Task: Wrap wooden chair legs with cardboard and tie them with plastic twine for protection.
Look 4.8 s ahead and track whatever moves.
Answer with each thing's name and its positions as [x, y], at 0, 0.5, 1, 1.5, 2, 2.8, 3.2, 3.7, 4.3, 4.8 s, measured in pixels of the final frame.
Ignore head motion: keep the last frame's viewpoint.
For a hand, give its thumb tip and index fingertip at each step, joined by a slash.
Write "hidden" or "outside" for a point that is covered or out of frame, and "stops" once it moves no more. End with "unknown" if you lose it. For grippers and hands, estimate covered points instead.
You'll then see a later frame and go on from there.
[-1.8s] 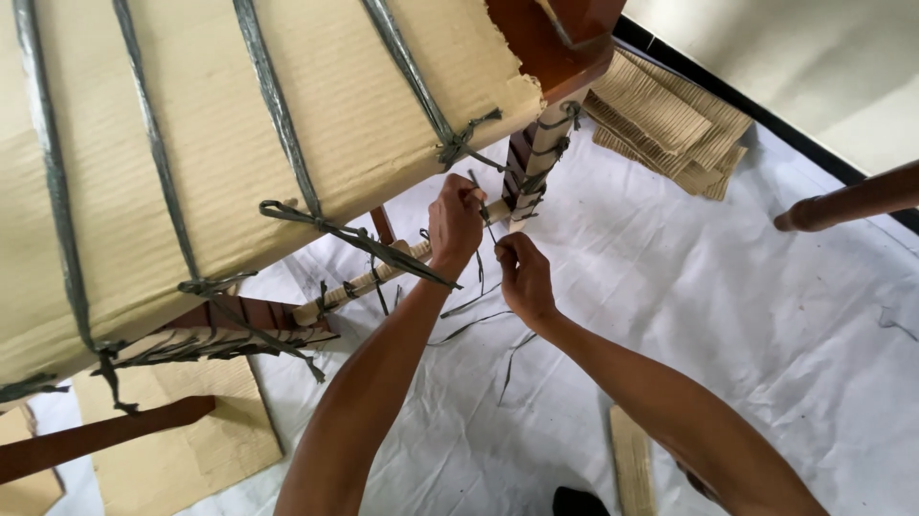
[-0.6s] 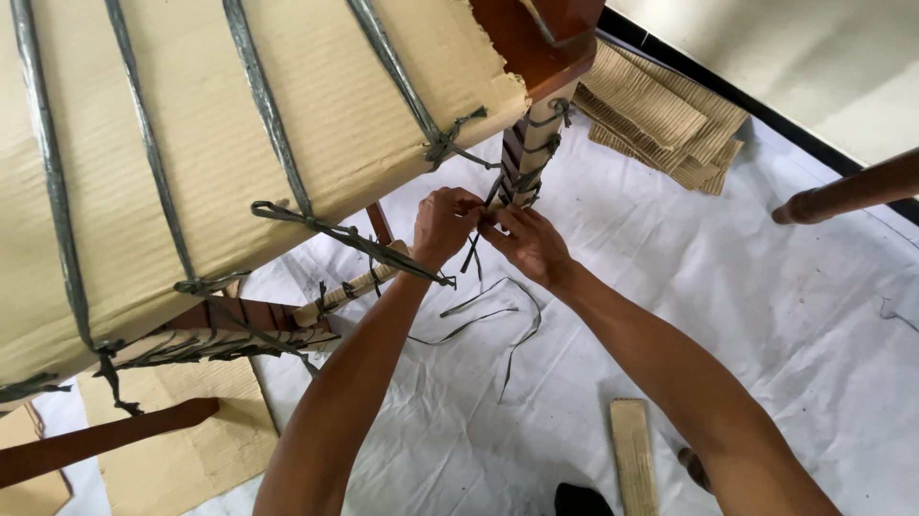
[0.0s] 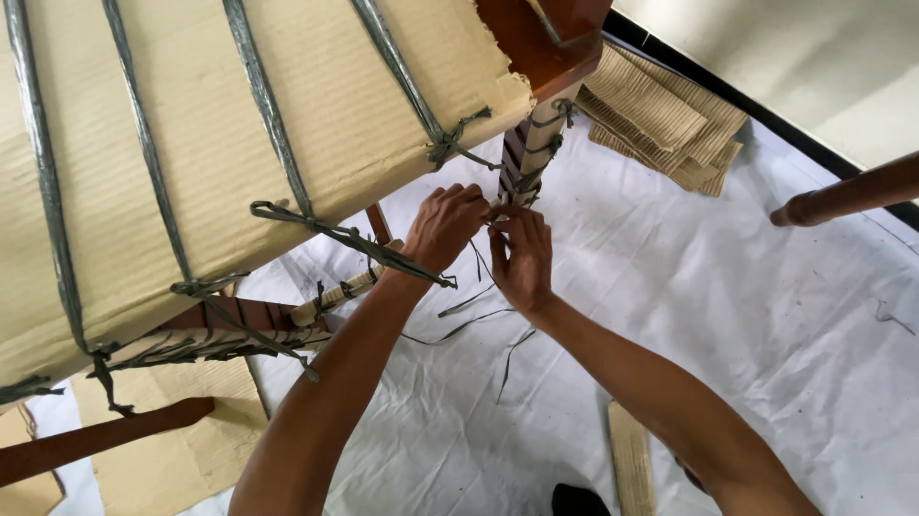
left hand: [480, 218]/[481, 217] [480, 221]/[480, 219] [478, 220]/[477, 215] [480, 216]/[478, 210] [477, 222]/[478, 213] [472, 218]/[471, 209] [471, 214]/[469, 207] [473, 221]/[468, 213] [472, 221]/[468, 215] [466, 220]/[461, 215]
right hand: [494, 231]/[490, 224] [494, 219]/[494, 219] [488, 221]/[487, 216] [490, 220]/[487, 222] [488, 219]/[489, 215] [482, 219]/[479, 221] [482, 216]/[479, 211] [486, 216]/[477, 222] [485, 222]/[479, 220] [480, 228]/[479, 225]

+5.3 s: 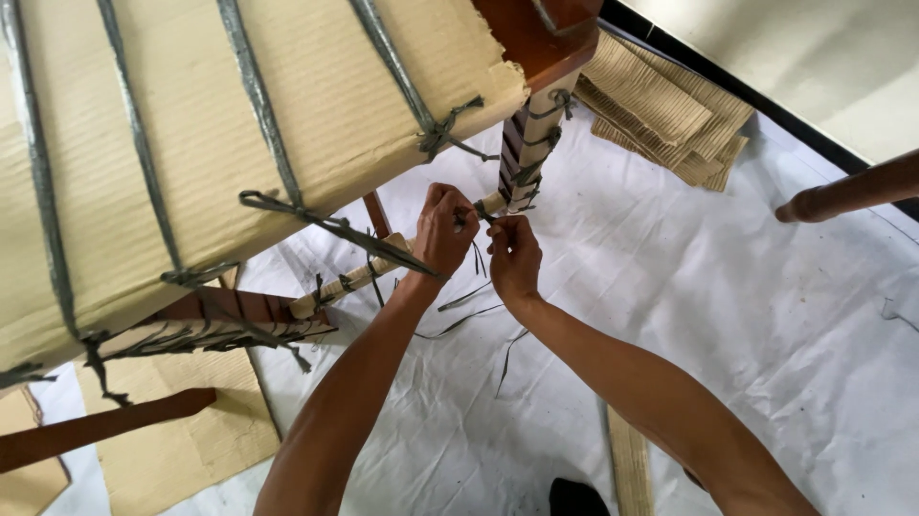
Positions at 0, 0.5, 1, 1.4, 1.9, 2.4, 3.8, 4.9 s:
short piece of dark plastic twine: [462, 298] [462, 298] [462, 298] [462, 298] [441, 357] outside outside hidden
left hand: [471, 212]/[467, 207] [387, 389]/[391, 369] outside/[321, 495] [314, 512]/[315, 494] [353, 484]/[351, 470] outside outside outside
right hand: [494, 227]/[495, 227] [477, 285]/[471, 270] [465, 332]/[454, 320] [463, 348]/[452, 337] [397, 430]/[405, 422] outside outside outside

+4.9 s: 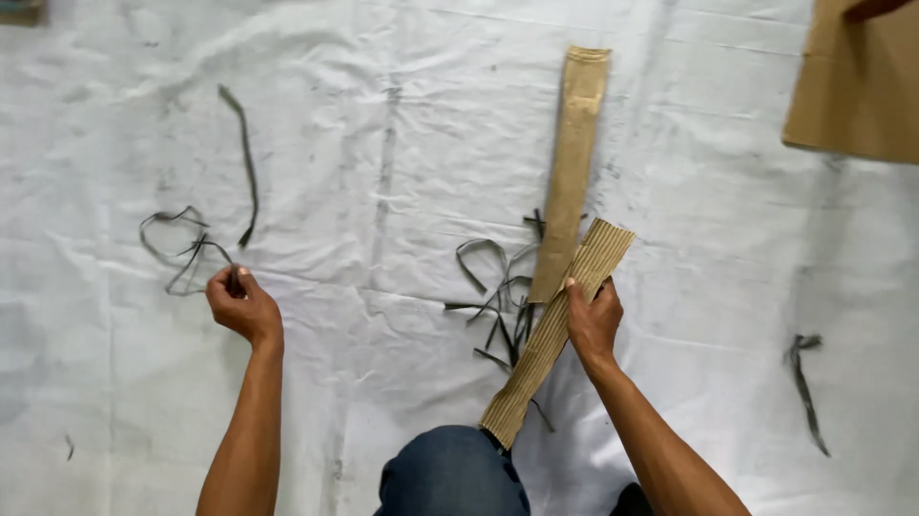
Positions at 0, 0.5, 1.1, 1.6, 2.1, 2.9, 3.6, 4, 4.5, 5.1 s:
short corrugated cardboard strip: [557, 333] [584, 305] outside outside outside outside outside hidden hidden hidden
long corrugated cardboard strip: [570, 175] [580, 180] [830, 265] [677, 263] [698, 269] [678, 261] [740, 333] stops
short piece of dark plastic twine: hidden [557, 228] [780, 320] [643, 325] [670, 328] [772, 349] outside stops
tangled bunch of plastic twine: [495, 298] [495, 298] [524, 356] [607, 431] [607, 431] [657, 388] [598, 370] stops
looped piece of plastic twine: [179, 247] [162, 300] [162, 300] [162, 300] [236, 282] [569, 254] hidden hidden hidden hidden
thick strand of plastic twine: [247, 161] [289, 173] [624, 384] [794, 458] [794, 458] hidden hidden hidden hidden hidden
left hand: [241, 267]/[230, 267] [313, 224]/[307, 231] [537, 416]/[534, 359] [454, 302]/[433, 276] [312, 308]/[269, 289] [630, 345]/[650, 301] [784, 323]/[724, 299] [856, 246]/[850, 216] [876, 171]/[918, 121] outside
right hand: [573, 279]/[588, 272] [574, 230]/[603, 218] [812, 345]/[825, 329] [665, 356]/[674, 344] [695, 355]/[706, 343] [725, 335]/[741, 313] [745, 364]/[774, 343] [800, 339]/[877, 276] [824, 184]/[863, 164] [852, 133]/[857, 137]

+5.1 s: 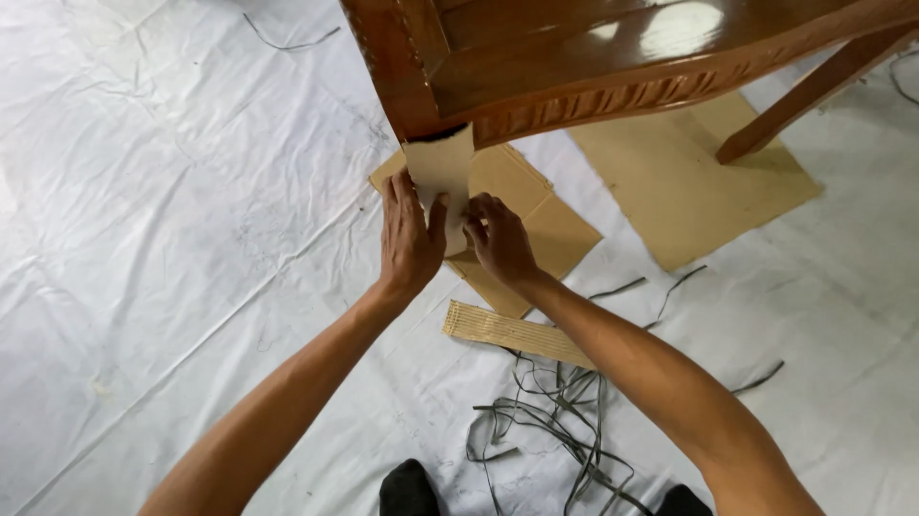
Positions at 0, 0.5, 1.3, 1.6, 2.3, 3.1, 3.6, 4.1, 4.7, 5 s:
short corrugated cardboard strip: [444, 186] [434, 183] [434, 187] [439, 189] [442, 193] [444, 200] [430, 200] [424, 187] [437, 187] [443, 191]
short piece of dark plastic twine: [615, 291] [594, 291] [572, 291] [506, 211] [456, 215] [392, 173] [378, 231] [425, 221] [421, 235] [428, 241]
left hand: [444, 196]/[421, 164] [461, 199]/[419, 171] [454, 196]/[434, 178] [457, 197]/[441, 180] [452, 206]/[440, 176] [404, 155]/[415, 158] [388, 194]/[386, 207] [416, 210]/[408, 211] [421, 234]/[419, 226] [434, 243]/[426, 238]
right hand: [463, 215]/[470, 212] [469, 206]/[463, 192] [561, 303]/[574, 305] [508, 208]/[506, 213] [424, 199]/[445, 190] [431, 199]/[444, 185] [421, 202]/[441, 190] [434, 218]/[438, 202] [434, 235]/[433, 213] [438, 222]/[434, 202]

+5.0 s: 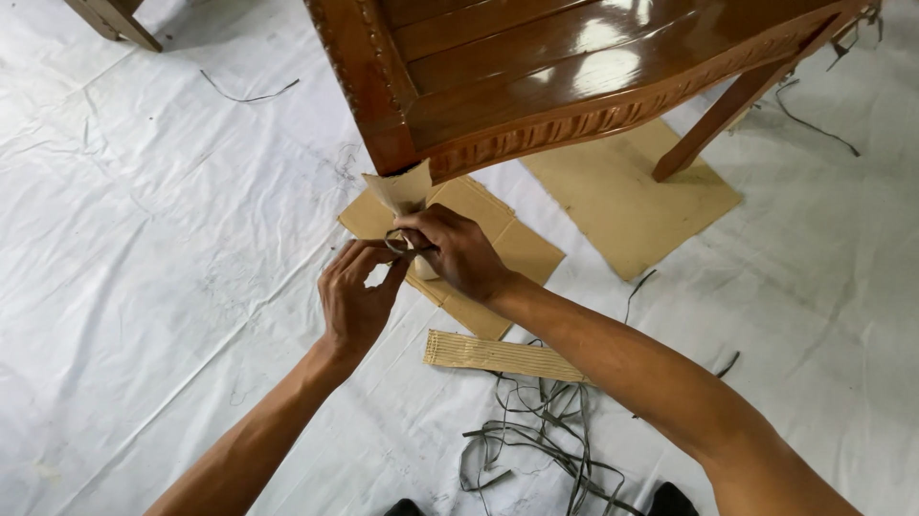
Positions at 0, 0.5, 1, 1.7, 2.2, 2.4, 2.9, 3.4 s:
short piece of dark plastic twine: [399, 241] [395, 219] [401, 241] [406, 226] [406, 217] [407, 213] stops
left hand: [404, 257]/[396, 252] [416, 255]/[407, 232] [387, 252]/[385, 237] [397, 231]/[399, 237] [393, 221]/[400, 223] [380, 215]/[386, 216] [350, 203]/[353, 210] [354, 208]/[356, 216]
right hand: [406, 238]/[400, 220] [414, 246]/[401, 231] [409, 246]/[401, 235] [425, 244]/[408, 224] [426, 238]/[418, 220] [429, 224]/[424, 212] [460, 206]/[453, 207] [444, 220]/[444, 211]

